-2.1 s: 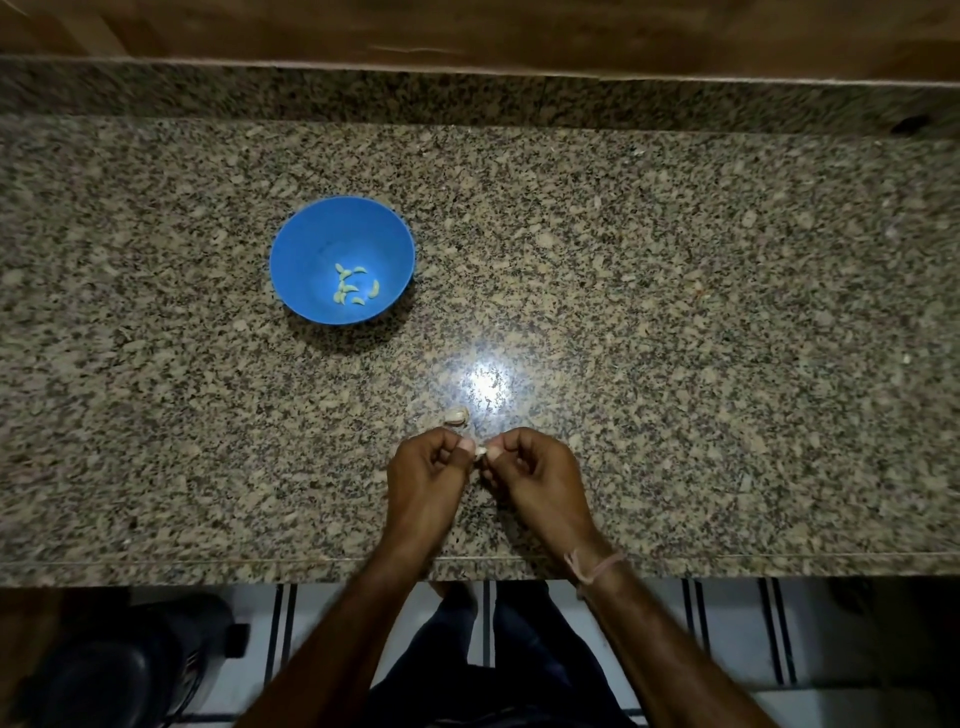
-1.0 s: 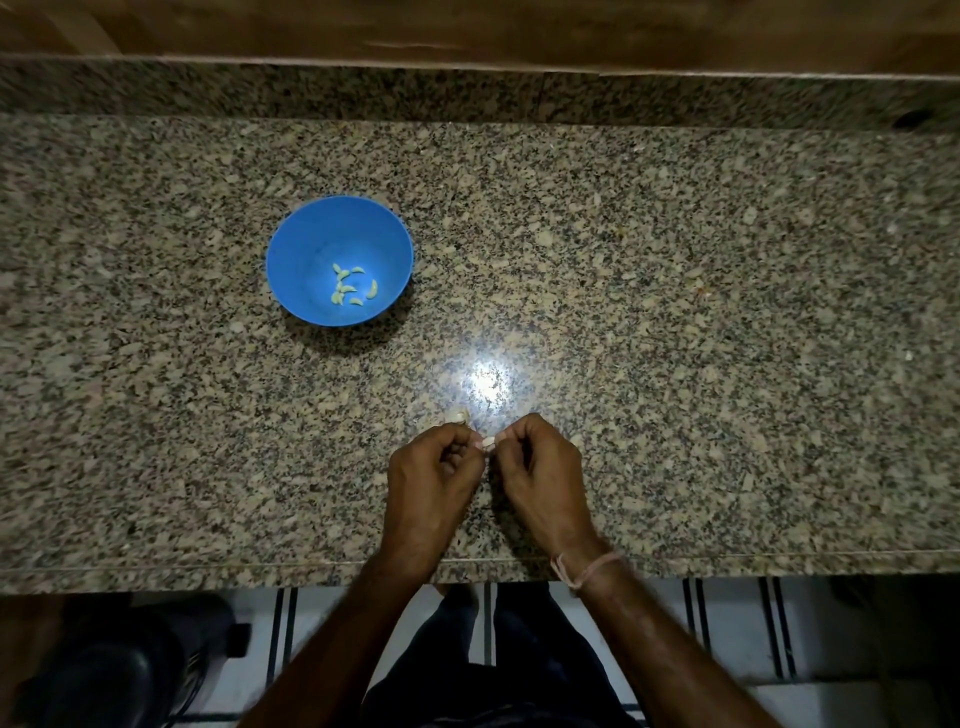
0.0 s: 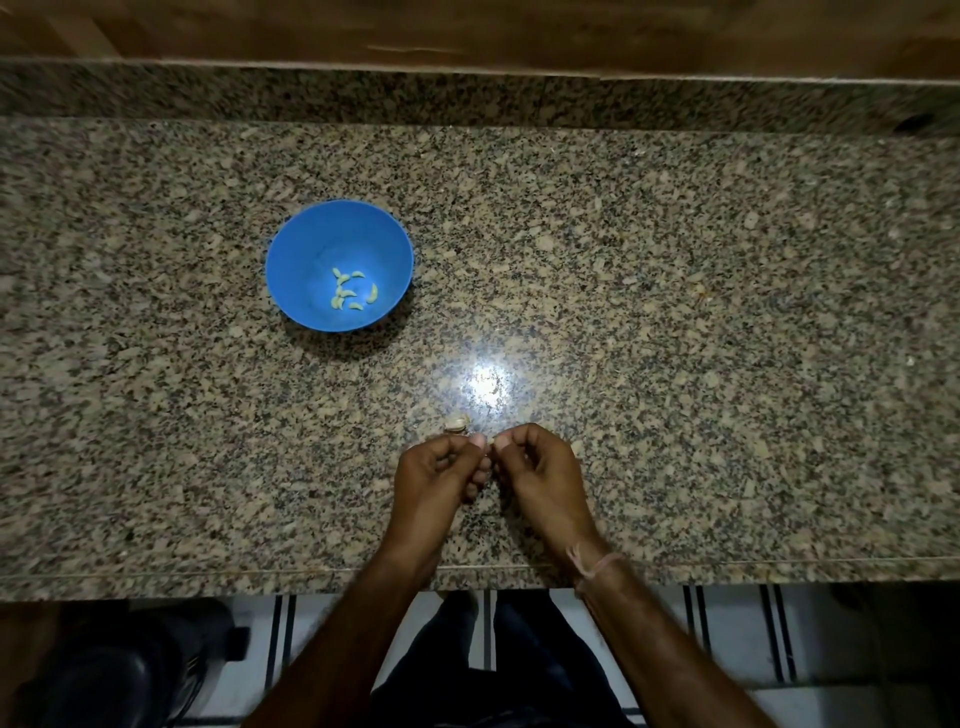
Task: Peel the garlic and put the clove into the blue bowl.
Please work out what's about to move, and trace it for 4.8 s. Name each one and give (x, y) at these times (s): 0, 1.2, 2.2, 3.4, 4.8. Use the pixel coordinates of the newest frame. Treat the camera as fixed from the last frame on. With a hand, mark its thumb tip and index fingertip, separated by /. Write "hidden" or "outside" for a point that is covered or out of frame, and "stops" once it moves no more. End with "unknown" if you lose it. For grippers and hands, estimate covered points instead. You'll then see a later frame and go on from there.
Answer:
left hand: (481, 438)/(490, 454) (481, 444)/(486, 434) (474, 441)/(474, 460) (464, 439)/(475, 452) (472, 444)/(493, 463)
right hand: (496, 435)/(492, 452) (494, 438)/(489, 453) (498, 437)/(506, 467) (491, 436)/(500, 470) (493, 445)/(488, 455)

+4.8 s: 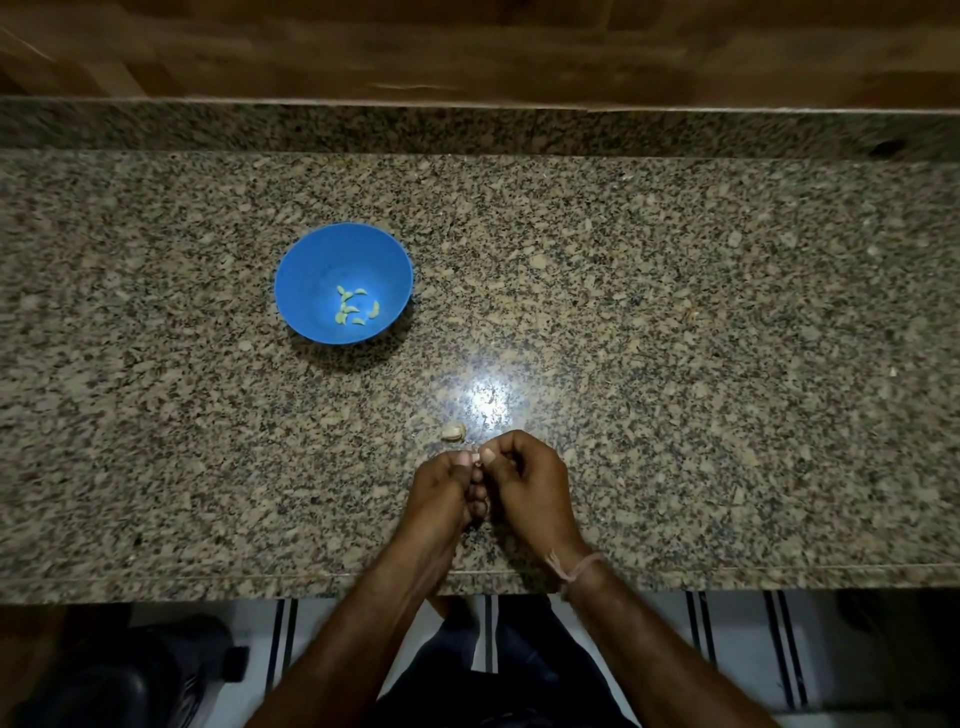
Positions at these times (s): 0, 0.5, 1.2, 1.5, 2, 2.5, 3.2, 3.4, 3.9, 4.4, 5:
small garlic clove: (475, 456) (479, 461) (466, 454) (472, 452) (471, 452) hidden hidden hidden (397, 471) stops
garlic skin: hidden hidden hidden hidden hidden (479, 450) (477, 453) (482, 452) (473, 452) (406, 460) hidden
left hand: (468, 452)/(488, 470) (471, 451)/(483, 462) (455, 443)/(466, 456) (458, 441)/(465, 455) (464, 447)/(483, 468) (463, 448)/(470, 444) (470, 447)/(474, 456) (473, 450)/(474, 458) (463, 456)/(466, 439) (390, 467)/(404, 458) (463, 490)/(460, 462)
right hand: (487, 452)/(482, 461) (487, 451)/(487, 469) (509, 455)/(485, 441) (477, 454)/(471, 450) (487, 450)/(477, 451) (495, 447)/(487, 454) (489, 454)/(481, 449) (493, 453)/(484, 452) (481, 448)/(476, 458) (470, 470)/(460, 453) (504, 466)/(496, 437)

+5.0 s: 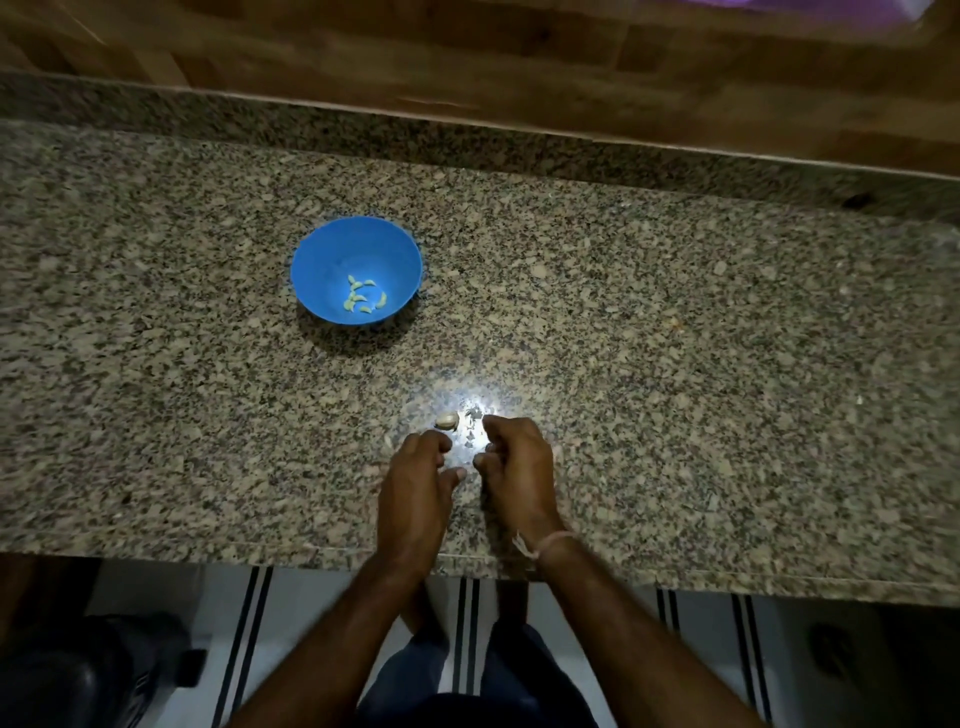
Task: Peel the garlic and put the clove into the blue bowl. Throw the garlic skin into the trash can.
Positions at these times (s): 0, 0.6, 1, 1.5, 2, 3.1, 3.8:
garlic skin: hidden hidden (469, 429) (426, 483) (421, 495) (364, 522) outside
left hand: (453, 473)/(452, 446) (487, 416)/(470, 391) (458, 423)/(474, 430) (424, 485)/(428, 485) (417, 496)/(422, 499) (360, 525)/(362, 527) outside
right hand: (494, 454)/(488, 426) (554, 447)/(543, 424) (513, 436)/(511, 390) (539, 510)/(538, 447) (498, 467)/(508, 408) (399, 504)/(396, 520) outside

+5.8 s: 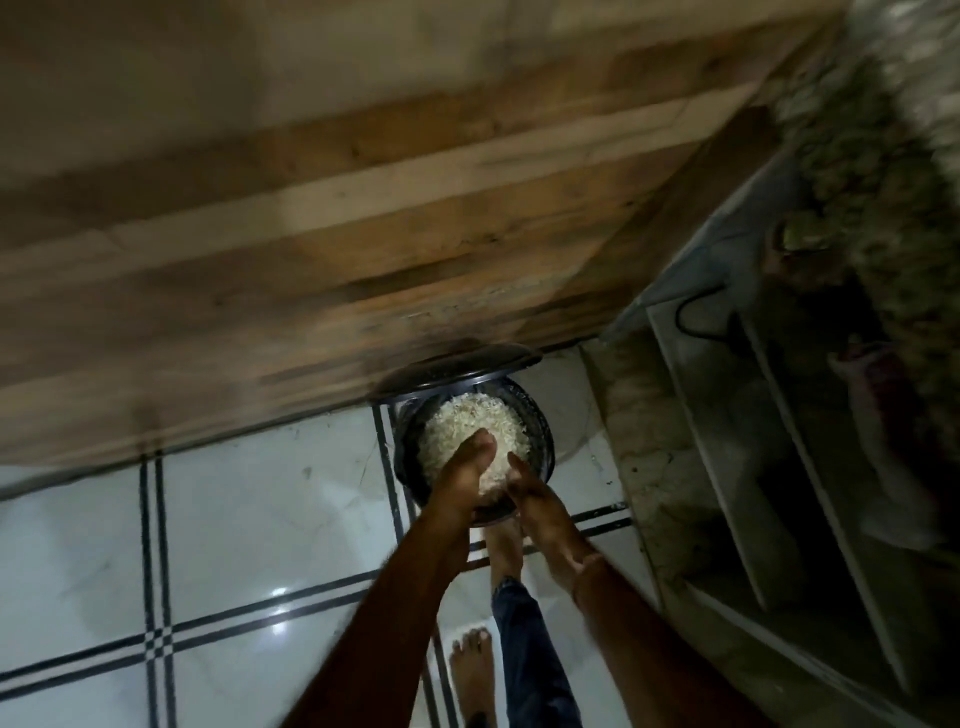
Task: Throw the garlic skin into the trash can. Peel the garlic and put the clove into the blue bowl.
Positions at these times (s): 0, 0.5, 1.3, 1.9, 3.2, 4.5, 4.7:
left hand: (488, 436)/(490, 432) outside outside outside unknown

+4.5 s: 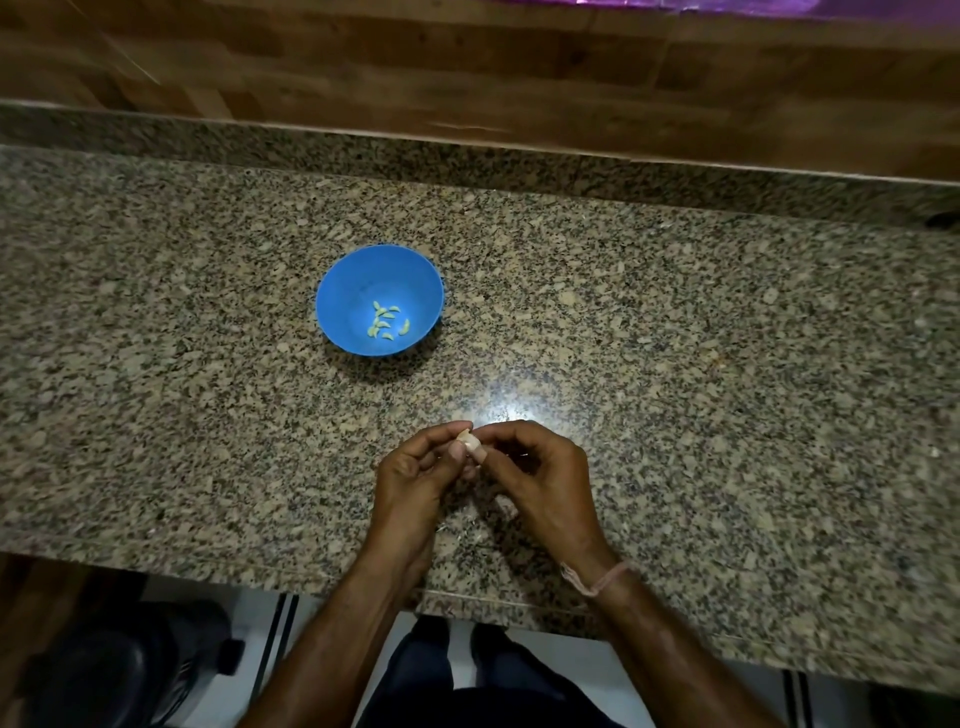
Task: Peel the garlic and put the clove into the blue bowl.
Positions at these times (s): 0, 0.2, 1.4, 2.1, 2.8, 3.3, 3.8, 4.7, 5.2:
large garlic clove: (470, 441) (472, 442) (474, 438) (474, 434) (466, 442) (467, 447) (474, 456) (474, 462) (479, 466)
left hand: (464, 446)/(469, 425) (467, 444)/(476, 421) (469, 443)/(471, 427) (471, 440)/(469, 432) (467, 448)/(469, 437) (472, 453)/(473, 444) (477, 457)/(479, 452) (472, 467)/(475, 458) (484, 477)/(483, 462)
right hand: (479, 450)/(480, 435) (471, 451)/(480, 435) (483, 446)/(481, 433) (484, 445)/(483, 430) (482, 450)/(479, 437) (481, 455)/(474, 443) (483, 460)/(478, 452) (488, 465)/(480, 456) (488, 475)/(491, 469)

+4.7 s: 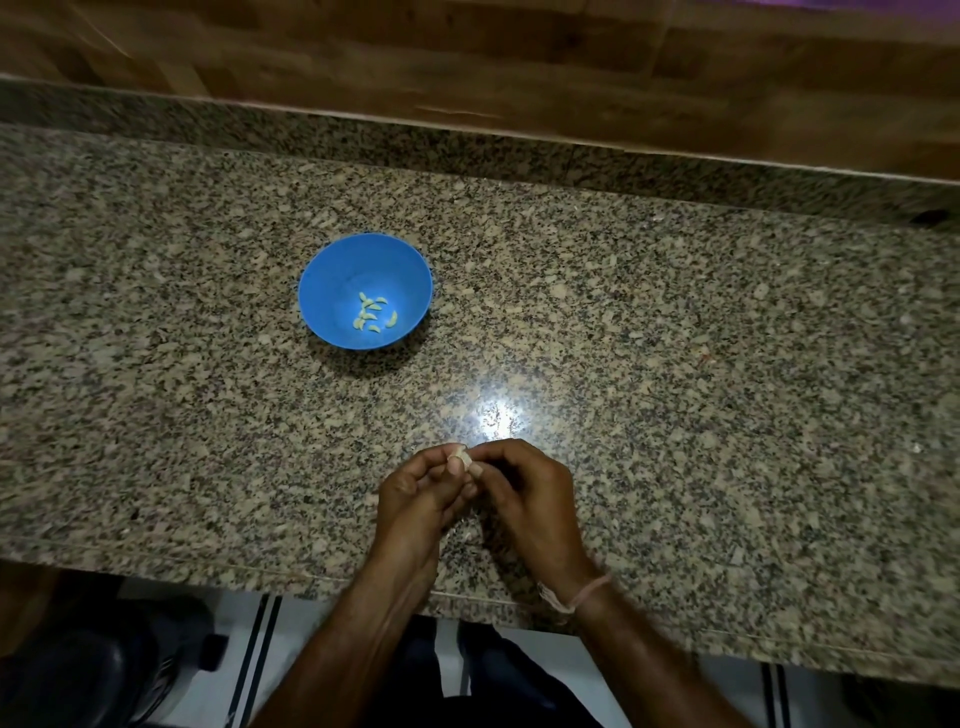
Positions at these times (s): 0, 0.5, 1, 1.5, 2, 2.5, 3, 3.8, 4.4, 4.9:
large garlic clove: (463, 459) (469, 463) (461, 467) (466, 480) (468, 483) (454, 479) (436, 478) (422, 486) (424, 471) (426, 478)
left hand: (461, 464)/(464, 455) (473, 474)/(473, 459) (464, 472)/(468, 466) (467, 483)/(470, 478) (467, 485)/(470, 479) (456, 478)/(461, 472) (438, 480)/(443, 472) (425, 484)/(432, 483) (420, 476)/(430, 463) (426, 488)/(429, 481)
right hand: (478, 462)/(470, 453) (478, 473)/(481, 466) (478, 477)/(474, 460) (479, 488)/(475, 481) (472, 490)/(471, 489) (462, 486)/(459, 484) (438, 480)/(444, 481) (420, 495)/(423, 494) (432, 484)/(431, 474) (430, 491)/(431, 485)

